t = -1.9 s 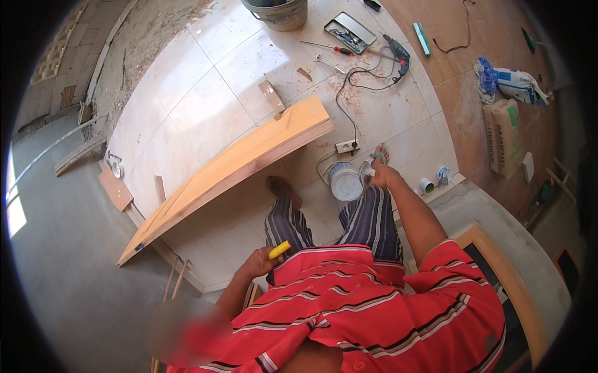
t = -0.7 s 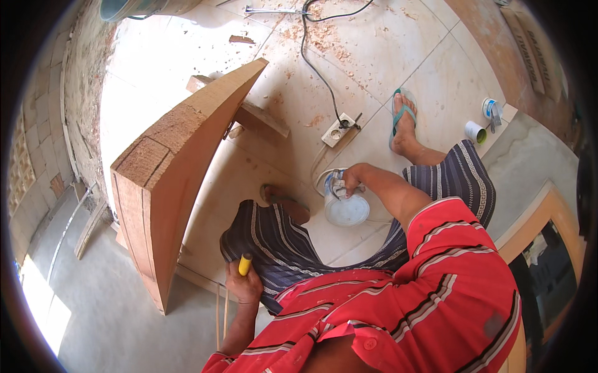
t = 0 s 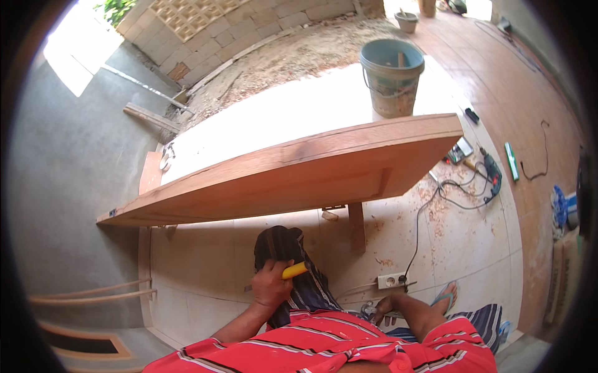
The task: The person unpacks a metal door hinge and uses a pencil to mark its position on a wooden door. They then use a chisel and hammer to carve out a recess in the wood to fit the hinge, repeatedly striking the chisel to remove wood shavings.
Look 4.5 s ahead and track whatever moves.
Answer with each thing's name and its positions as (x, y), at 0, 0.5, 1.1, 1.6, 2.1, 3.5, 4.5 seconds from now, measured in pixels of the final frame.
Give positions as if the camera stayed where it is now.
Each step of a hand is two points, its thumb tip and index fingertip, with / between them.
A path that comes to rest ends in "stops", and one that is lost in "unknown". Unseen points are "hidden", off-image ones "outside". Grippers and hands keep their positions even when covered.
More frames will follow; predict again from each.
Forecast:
yellow-handled chisel: (279, 277) (244, 219) (175, 103) (191, 74) (208, 65) (198, 106) (211, 80)
claw hammer with wooden handle: (383, 310) (449, 256) (477, 258) (484, 262) (481, 254) stops
left hand: (292, 268)/(289, 265) (259, 212)/(267, 216) (150, 51)/(164, 80) (156, 19)/(204, 49) outside/(208, 12) (172, 39)/(186, 76) (219, 3)/(216, 58)
right hand: (371, 322)/(370, 321) (429, 280)/(432, 269) (452, 273)/(463, 259) (460, 278)/(469, 261) (458, 268)/(468, 251) (461, 269)/(470, 255) (463, 264)/(472, 249)

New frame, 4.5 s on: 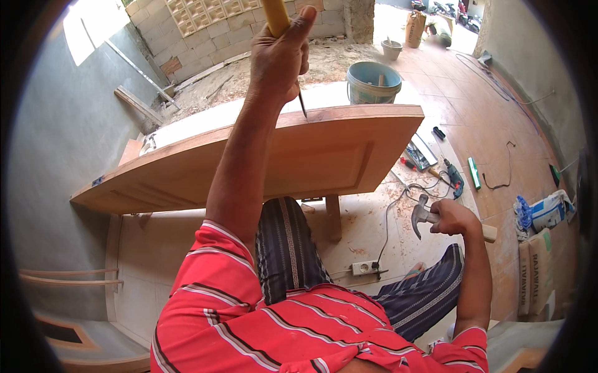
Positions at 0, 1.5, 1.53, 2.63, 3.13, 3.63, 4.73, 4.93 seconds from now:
yellow-handled chisel: (289, 51) (315, 47) (306, 49) (299, 53) (301, 58) (307, 54) (292, 65) (297, 65)
claw hammer with wooden handle: (450, 223) (471, 49) (463, 58) (451, 161) (480, 23) (438, 19) (477, 131) (442, 90)
left hand: (313, 11)/(296, 40) (339, 12)/(326, 27) (340, 12)/(327, 26) (322, 9)/(309, 35) (332, 19)/(333, 33) (338, 17)/(325, 39) (311, 25)/(299, 47) (322, 32)/(319, 49)
right hand: (433, 233)/(439, 221) outside outside (449, 158)/(444, 130) unknown

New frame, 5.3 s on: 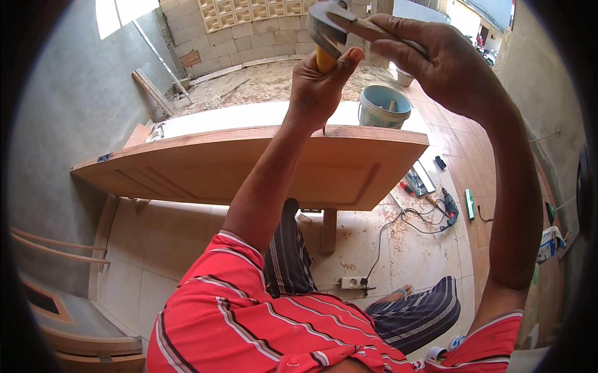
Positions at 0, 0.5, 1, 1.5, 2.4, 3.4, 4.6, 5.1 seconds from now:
yellow-handled chisel: (325, 86) (308, 84) (308, 79) (326, 75) (296, 86) (349, 240) (353, 246) (374, 227)
claw hammer with wooden handle: (388, 39) (418, 56) (447, 89) (452, 43) (488, 209) (488, 246) (455, 219) (463, 212)
left hand: (356, 56)/(358, 63) (321, 46)/(316, 71) (322, 38)/(312, 67) (350, 39)/(340, 59) (303, 54)/(305, 78) (353, 249)/(351, 243) (362, 259)/(354, 253) (390, 237)/(385, 235)
right hand: (385, 39)/(375, 16) (416, 68)/(413, 40) (448, 100)/(441, 70) outside (486, 194)/(486, 178) (495, 235)/(491, 231) (456, 211)/(454, 210) (460, 200)/(463, 192)

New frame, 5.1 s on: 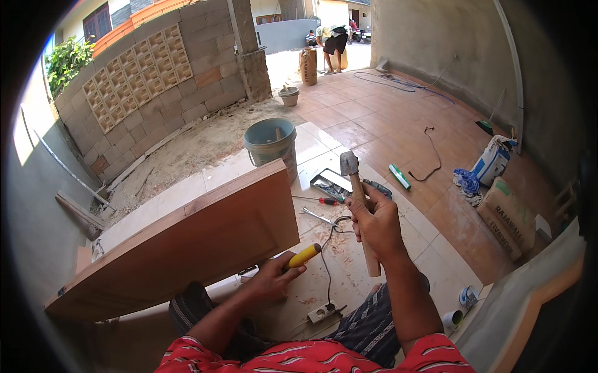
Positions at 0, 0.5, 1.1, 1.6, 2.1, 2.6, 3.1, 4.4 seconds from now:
yellow-handled chisel: (285, 268) (113, 186) (110, 193) (122, 190) (128, 193) (132, 190) (136, 190) (162, 210)
claw hammer with wooden handle: (361, 207) (378, 216) (355, 220) (348, 219) (347, 219) (351, 222) (351, 222) (359, 220)
left hand: (305, 269)/(302, 268) (103, 170)/(118, 172) (99, 177)/(119, 193) (119, 167)/(135, 196) (118, 171)/(132, 197) (121, 169)/(138, 194) (131, 171)/(144, 194) (138, 189)/(153, 212)
right hand: (347, 199)/(352, 186) (366, 200)/(366, 194) (342, 210)/(345, 199) (336, 211)/(338, 200) (333, 212)/(338, 199) (338, 215)/(343, 200) (339, 217)/(343, 203) (348, 210)/(347, 206)

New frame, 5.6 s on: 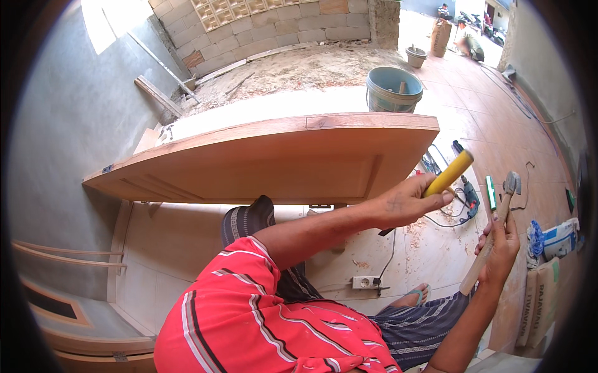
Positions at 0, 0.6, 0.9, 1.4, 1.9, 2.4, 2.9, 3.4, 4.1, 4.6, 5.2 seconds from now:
yellow-handled chisel: (429, 193) (235, 85) (241, 84) (248, 79) (384, 54) (394, 91) (389, 85) (387, 84) (388, 84) (385, 78) (387, 82)
claw hammer with wooden handle: (494, 230) (481, 225) (474, 219) (473, 220) (477, 218) (466, 213) (466, 213) (465, 213) (460, 210) (459, 206) (488, 76)
left hand: (453, 199)/(445, 199) (207, 43)/(234, 71) (216, 43)/(239, 79) (228, 41)/(259, 65) (393, 46)/(396, 51) (426, 86)/(407, 88) (415, 77)/(399, 79) (413, 75)/(401, 74) (417, 77)/(401, 80) (412, 70)/(397, 74) (412, 73)/(398, 78)
right hand: (498, 214)/(497, 207) (481, 207)/(480, 201) (474, 202)/(473, 200) (474, 202)/(473, 198) (477, 202)/(476, 199) (463, 197)/(462, 198) (465, 198)/(464, 195) (462, 199)/(461, 196) (454, 198)/(456, 189) (455, 191)/(455, 189) (486, 76)/(485, 85)

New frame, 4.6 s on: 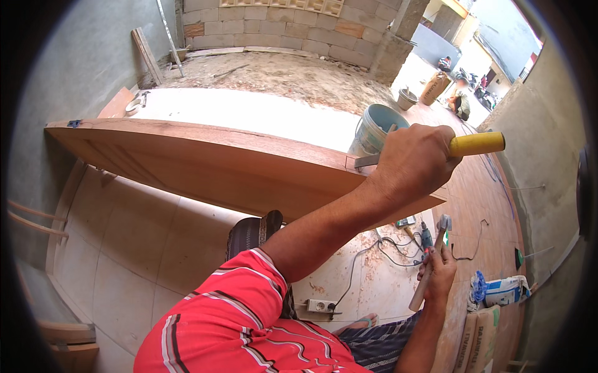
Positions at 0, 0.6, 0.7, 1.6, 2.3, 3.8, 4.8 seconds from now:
yellow-handled chisel: (432, 150) (430, 154) (432, 156) (429, 168) (427, 165) (372, 111) (381, 128)
claw hammer with wooden handle: (434, 259) (509, 187) (529, 192) (496, 209) (490, 217) (452, 265) (450, 265)
left hand: (458, 156)/(442, 151) (457, 158)/(441, 154) (458, 159)/(443, 155) (451, 175)/(439, 169) (448, 174)/(434, 169) (406, 112)/(384, 126) (417, 131)/(397, 142)
right hand: (434, 247)/(433, 244) (509, 188)/(503, 190) (529, 188)/(523, 189) (503, 208)/(499, 200) (493, 212)/(487, 206) (462, 255)/(461, 244) (458, 256)/(456, 246)

